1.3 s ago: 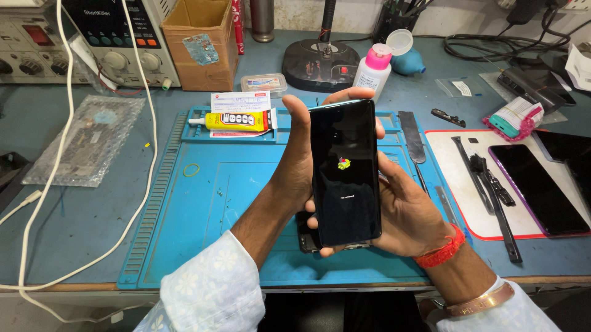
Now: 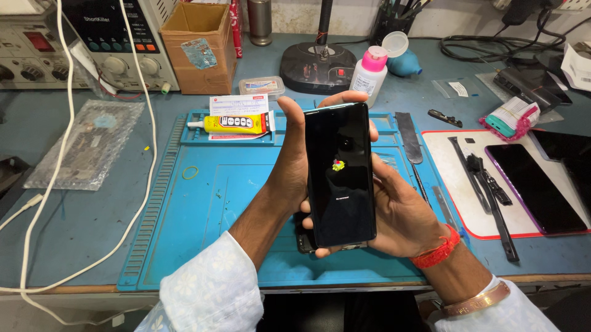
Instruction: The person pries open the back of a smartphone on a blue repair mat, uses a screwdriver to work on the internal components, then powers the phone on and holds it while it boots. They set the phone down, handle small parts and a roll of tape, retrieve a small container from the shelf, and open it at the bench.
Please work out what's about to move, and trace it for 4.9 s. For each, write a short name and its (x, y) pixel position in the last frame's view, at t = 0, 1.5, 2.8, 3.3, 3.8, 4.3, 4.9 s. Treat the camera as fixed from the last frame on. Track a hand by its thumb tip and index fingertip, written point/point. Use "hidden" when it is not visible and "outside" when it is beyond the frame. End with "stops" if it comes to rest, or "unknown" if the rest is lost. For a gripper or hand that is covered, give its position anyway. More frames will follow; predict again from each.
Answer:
left hand: (280, 104)/(366, 98) (281, 102)/(367, 98) (285, 97)/(367, 102) (289, 93)/(368, 95) (286, 97)/(369, 94) (283, 99)/(370, 94) (287, 107)/(373, 101)
right hand: (374, 156)/(318, 168) (375, 157)/(317, 168) (376, 155)/(324, 166) (377, 151)/(323, 162) (377, 153)/(322, 164) (378, 152)/(321, 163) (392, 146)/(324, 161)

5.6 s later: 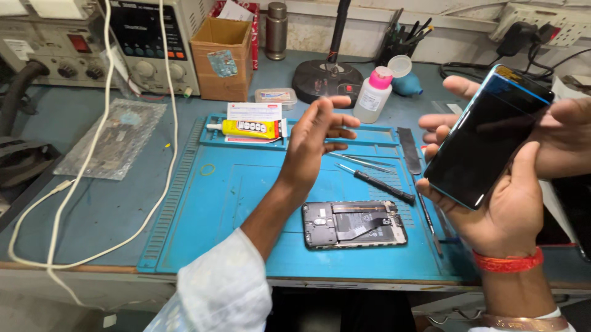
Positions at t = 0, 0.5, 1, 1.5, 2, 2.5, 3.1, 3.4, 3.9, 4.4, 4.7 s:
black motherboard cover plate: (319, 225) (319, 225) (325, 224) (319, 215) (264, 177) (252, 150) (245, 161) (238, 163) stops
left hand: (322, 102)/(350, 102) (338, 260)/(340, 185) (334, 249)/(342, 187) (329, 244)/(329, 178) (228, 166)/(253, 146) (267, 178)/(253, 116) (262, 165)/(234, 128) (318, 242)/(310, 180) (326, 255)/(319, 189) stops
right hand: (543, 138)/(459, 110) (493, 161)/(442, 150) (354, 230)/(340, 216) (354, 233)/(340, 219) (353, 230)/(341, 219) (357, 233)/(346, 217) (360, 230)/(350, 214) (356, 227)/(347, 213) (339, 220)/(335, 214) stops

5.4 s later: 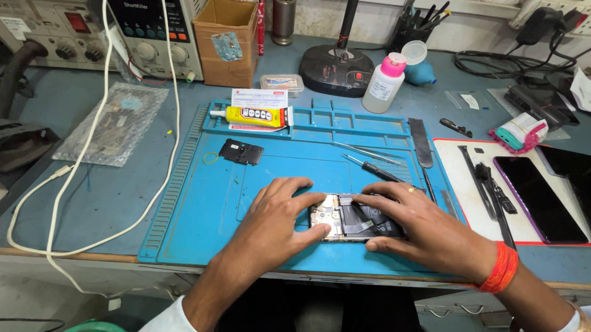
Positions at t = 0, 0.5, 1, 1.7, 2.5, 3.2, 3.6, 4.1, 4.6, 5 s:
opened smartphone with exposed battery: (361, 218) (361, 217) (362, 217) (363, 217) (363, 216) (354, 211) (343, 200) (327, 197) (326, 186) (327, 186)
left hand: (326, 230)/(321, 198) (328, 236)/(321, 196) (328, 241)/(328, 170) (331, 231)/(330, 194) (324, 235)/(329, 183) (314, 216)/(306, 160) (301, 176)/(296, 128) (311, 169)/(301, 121) (317, 179)/(310, 137) (328, 237)/(323, 216)
right hand: (368, 251)/(351, 197) (378, 247)/(372, 193) (378, 251)/(371, 187) (378, 250)/(378, 190) (378, 250)/(377, 194) (383, 250)/(384, 186) (378, 254)/(381, 188) (350, 244)/(354, 198) (340, 236)/(344, 198) (364, 215)/(359, 197)

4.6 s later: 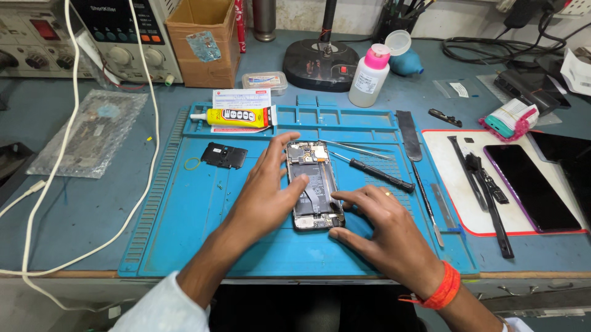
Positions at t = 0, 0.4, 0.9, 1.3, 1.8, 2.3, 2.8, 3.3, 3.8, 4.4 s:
small square speaker module: (469, 139) (469, 139) (469, 139) (469, 139) (469, 139) (469, 139) (469, 139) (469, 139) (467, 140) (350, 210)
left hand: (306, 179)/(297, 136) (319, 238)/(313, 217) (322, 240)/(317, 223) (318, 244)/(314, 232) (308, 244)/(308, 227) (316, 241)/(317, 220) (317, 237)/(316, 220) (314, 241)/(317, 215) (312, 238)/(315, 215) (344, 234)/(338, 208)
right hand: (332, 235)/(334, 196) (355, 213)/(349, 195) (360, 216)/(359, 192) (358, 220)/(357, 196) (390, 206)/(389, 185) (477, 143)/(474, 133) (471, 136)/(471, 124) (485, 131)/(482, 121) (470, 146)/(471, 145) (365, 226)/(362, 214)

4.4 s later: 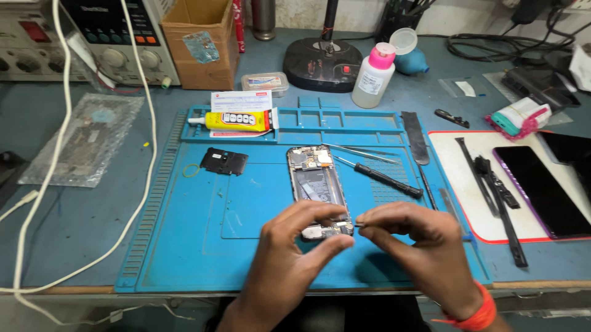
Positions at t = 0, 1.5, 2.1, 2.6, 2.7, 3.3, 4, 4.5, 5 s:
opened smartphone with exposed battery: (319, 192) (319, 192) (319, 192) (319, 192) (319, 192) (319, 192) (319, 192) (335, 193) (333, 189)
small square speaker module: (357, 224) (355, 229) (350, 229) (353, 230) (353, 229) (349, 232) (285, 233) (280, 221) (287, 221)
left hand: (349, 243)/(342, 216) (347, 238)/(349, 240) (348, 242)/(349, 244) (348, 242)/(348, 242) (349, 243)/(349, 244) (344, 242)/(342, 217) (287, 237)/(281, 226) (288, 225)/(281, 215) (291, 229)/(289, 218)
right hand: (370, 232)/(367, 220) (358, 248)/(355, 219) (359, 246)/(353, 223) (359, 245)/(352, 219) (359, 244)/(351, 220) (356, 245)/(347, 222) (301, 240)/(297, 214) (337, 231)/(328, 211) (314, 226)/(312, 211)

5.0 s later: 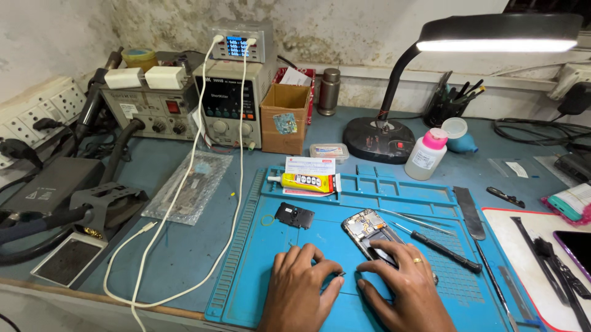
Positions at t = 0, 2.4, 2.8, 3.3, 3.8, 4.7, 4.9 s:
opened smartphone with exposed battery: (383, 249) (394, 261) (394, 261) (394, 261) hidden hidden hidden
red box with white lettering: (295, 88) (333, 47) (338, 130) (311, 266) stops
white paper slip with handwriting: (295, 78) (335, 28) (339, 121) (311, 260) (317, 263) (318, 223) (303, 223)
right hand: (362, 284)/(361, 268) (345, 69)/(353, 61) (380, 174)/(376, 157) (357, 284)/(338, 247) (371, 270)/(338, 254) (350, 255)/(331, 233) (327, 286)/(302, 284)

